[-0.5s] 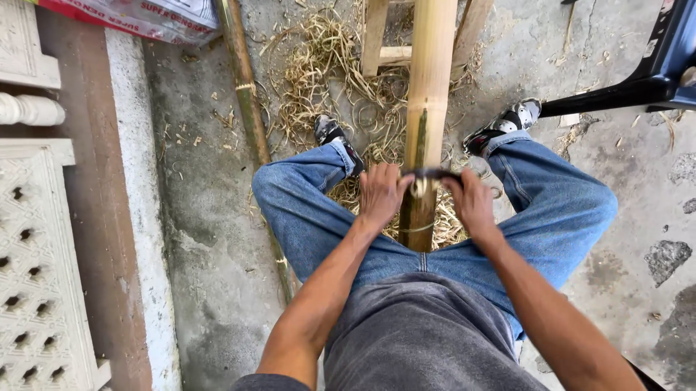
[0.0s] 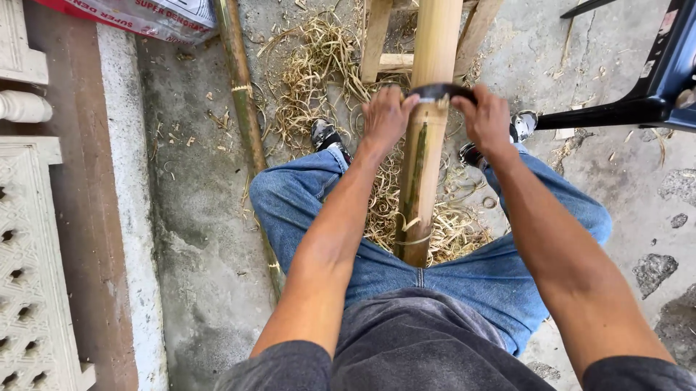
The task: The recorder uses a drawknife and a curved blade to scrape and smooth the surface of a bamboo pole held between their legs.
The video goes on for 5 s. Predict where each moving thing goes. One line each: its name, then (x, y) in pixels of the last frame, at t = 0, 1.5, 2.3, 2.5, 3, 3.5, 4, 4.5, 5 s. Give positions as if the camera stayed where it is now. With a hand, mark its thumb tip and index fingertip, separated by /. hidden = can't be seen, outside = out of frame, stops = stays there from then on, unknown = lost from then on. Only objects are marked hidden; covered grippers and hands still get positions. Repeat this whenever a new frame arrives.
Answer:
curved dark metal blade: (439, 91) (440, 68) (421, 209) (427, 174) (440, 104) (427, 205) (440, 88) (441, 127) (420, 204)
left hand: (416, 100)/(402, 106) (417, 76)/(402, 80) (403, 208)/(388, 210) (407, 182)/(391, 186) (413, 113)/(400, 111) (403, 205)/(392, 203) (414, 101)/(402, 102) (415, 135)/(403, 130) (397, 200)/(387, 206)
right hand: (454, 99)/(467, 107) (454, 73)/(473, 80) (439, 215)/(452, 219) (450, 178)/(460, 185) (455, 111)/(475, 117) (445, 210)/(460, 216) (455, 96)/(476, 102) (457, 138)/(480, 142) (437, 212)/(453, 216)

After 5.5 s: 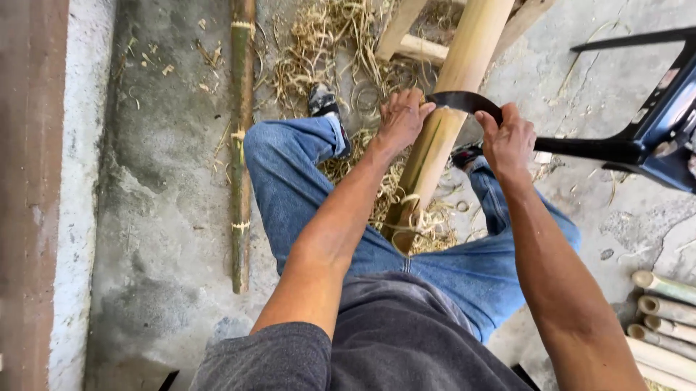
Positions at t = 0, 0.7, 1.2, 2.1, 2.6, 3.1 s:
curved dark metal blade: (463, 101) (420, 198) (464, 98) (449, 124) (424, 180) (461, 99)
left hand: (432, 105)/(420, 102) (398, 200)/(387, 197) (432, 105)/(420, 106) (421, 132)/(408, 133) (401, 180)/(395, 178) (431, 108)/(417, 109)
right hand: (479, 111)/(498, 122) (438, 212)/(454, 223) (478, 111)/(495, 123) (466, 139)/(480, 150) (443, 190)/(457, 200) (476, 113)/(488, 124)

